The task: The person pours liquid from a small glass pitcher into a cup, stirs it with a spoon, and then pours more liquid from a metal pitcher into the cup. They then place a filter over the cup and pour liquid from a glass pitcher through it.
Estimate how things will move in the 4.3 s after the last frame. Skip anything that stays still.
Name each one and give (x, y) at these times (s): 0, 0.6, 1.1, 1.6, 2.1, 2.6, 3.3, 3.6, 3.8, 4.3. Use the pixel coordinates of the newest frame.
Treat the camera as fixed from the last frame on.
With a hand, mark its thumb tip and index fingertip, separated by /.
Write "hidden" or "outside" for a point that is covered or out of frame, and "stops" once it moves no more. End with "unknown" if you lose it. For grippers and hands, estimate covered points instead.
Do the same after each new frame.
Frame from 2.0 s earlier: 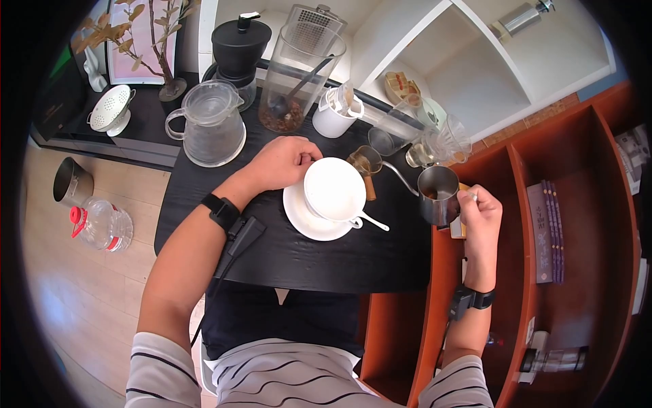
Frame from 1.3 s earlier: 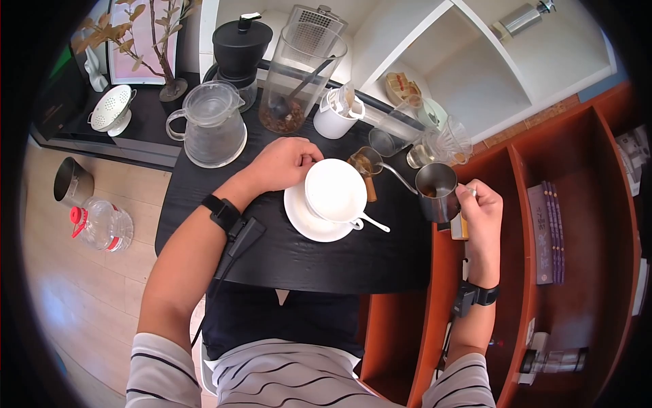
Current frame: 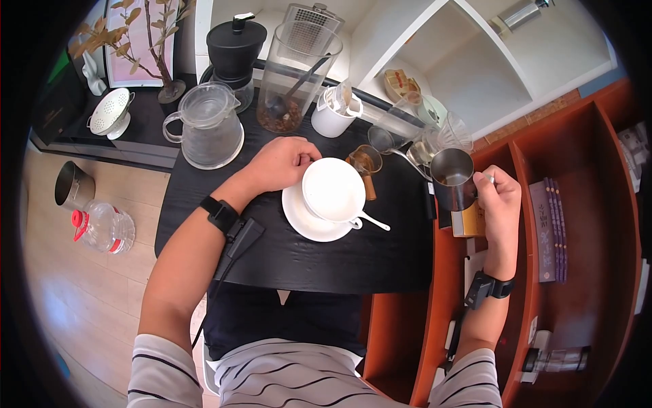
metal gooseneck kettle: (453, 178) (438, 187) (436, 194) (413, 183) (418, 178) stops
small glass pitcher with wooden handle: (365, 161) (365, 161) (365, 161) (365, 161) (365, 161) (365, 161) (363, 161) (357, 158) (357, 152) (355, 124)
right hand: (474, 173)/(479, 193) (460, 184)/(462, 200) (462, 203)/(458, 221) (430, 191)/(427, 206) (440, 195)/(444, 197) (373, 188)/(379, 201) (375, 184)/(371, 192) (369, 180)/(362, 189) (373, 173)/(365, 181) (381, 146)/(372, 152)

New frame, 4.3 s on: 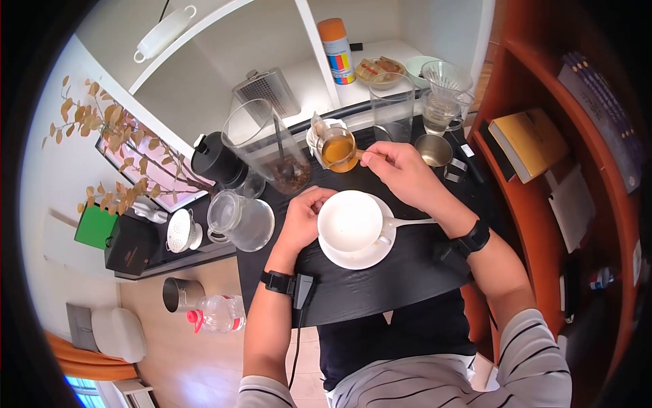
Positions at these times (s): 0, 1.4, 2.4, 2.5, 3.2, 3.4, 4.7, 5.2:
small glass pitcher with wooden handle: (338, 150) (338, 172) (333, 176) (331, 178) (329, 191) (334, 191) (334, 186) (344, 167)
right hand: (365, 157)/(366, 165) (368, 171)/(370, 174) (364, 178)/(367, 174) (363, 181)/(366, 176) (362, 190)/(361, 183) (367, 188)/(366, 182) (367, 187)/(367, 179) (377, 168)/(374, 160)

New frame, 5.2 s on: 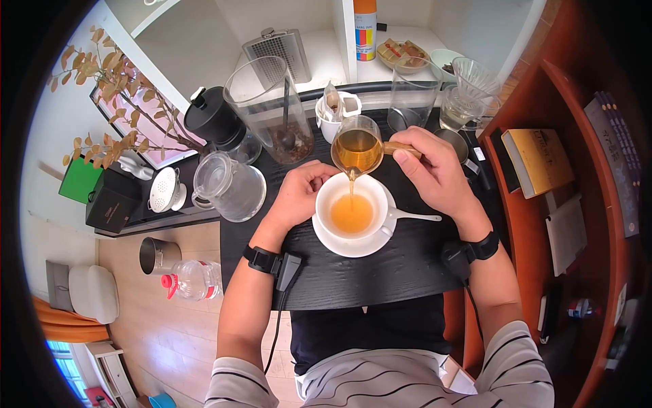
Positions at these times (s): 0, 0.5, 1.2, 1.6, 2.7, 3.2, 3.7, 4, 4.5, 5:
small glass pitcher with wooden handle: (357, 146) (352, 146) (355, 142) (355, 142) (351, 147) (349, 149) (365, 145) (378, 146) (382, 152) (381, 151)
right hand: (395, 154)/(392, 144) (392, 157)/(387, 146) (394, 155)/(389, 141) (393, 156)/(388, 140) (391, 162)/(386, 143) (389, 163)/(384, 144) (393, 164)/(388, 156) (401, 161)/(403, 161) (397, 168)/(407, 174) (398, 168)/(411, 166)

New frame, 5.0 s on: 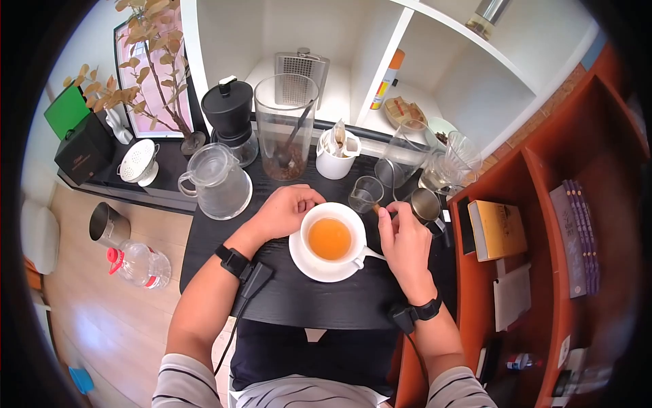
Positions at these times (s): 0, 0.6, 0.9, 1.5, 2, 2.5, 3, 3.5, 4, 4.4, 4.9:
right hand: (381, 211)/(392, 212) (410, 209)/(414, 221) (444, 225)/(447, 232) (435, 225)/(440, 222) (437, 224)/(438, 222) (435, 226)/(430, 225) stops

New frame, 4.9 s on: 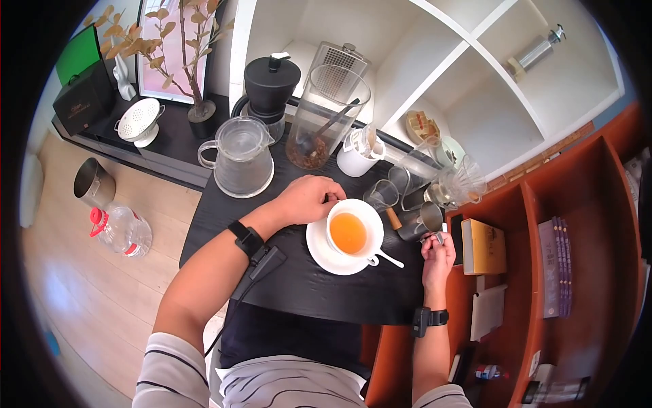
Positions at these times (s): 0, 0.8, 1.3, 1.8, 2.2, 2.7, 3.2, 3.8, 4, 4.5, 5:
metal gooseneck kettle: (420, 221) (420, 222) (420, 223) (421, 222) (421, 223) (420, 223) (420, 222) (421, 224) (424, 231) (445, 245) (436, 246)
left hand: (339, 209)/(342, 201) (335, 205)/(342, 203) (336, 207)/(344, 201) (335, 207)/(344, 202) (336, 210)/(344, 203) (337, 212)/(343, 203) (334, 186)/(333, 188) (317, 189)/(317, 192) stops

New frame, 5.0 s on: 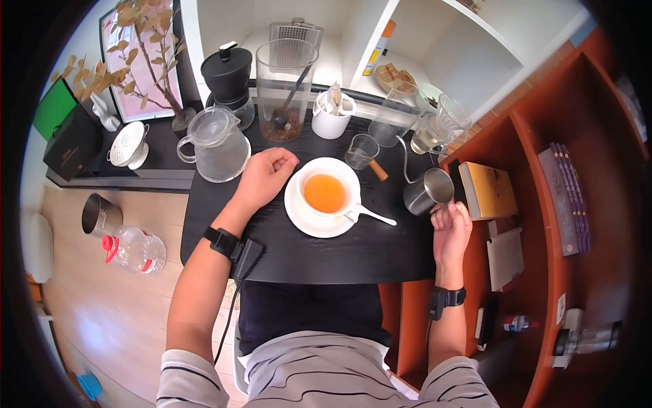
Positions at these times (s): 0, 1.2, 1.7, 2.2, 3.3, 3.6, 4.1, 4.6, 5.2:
metal gooseneck kettle: (428, 192) (422, 180) stops
white ceramic spoon: (374, 215) (372, 215) (385, 192) (344, 185) (336, 178) (352, 167) (348, 167) (351, 174) (352, 173)
right hand: (451, 202)/(452, 220) (380, 221)/(384, 207) (398, 202)/(400, 201) (357, 177)/(358, 173) (345, 153)/(339, 158) (354, 142)/(349, 147) (355, 152)/(349, 152) (361, 167)/(357, 168) (359, 168)/(357, 167)

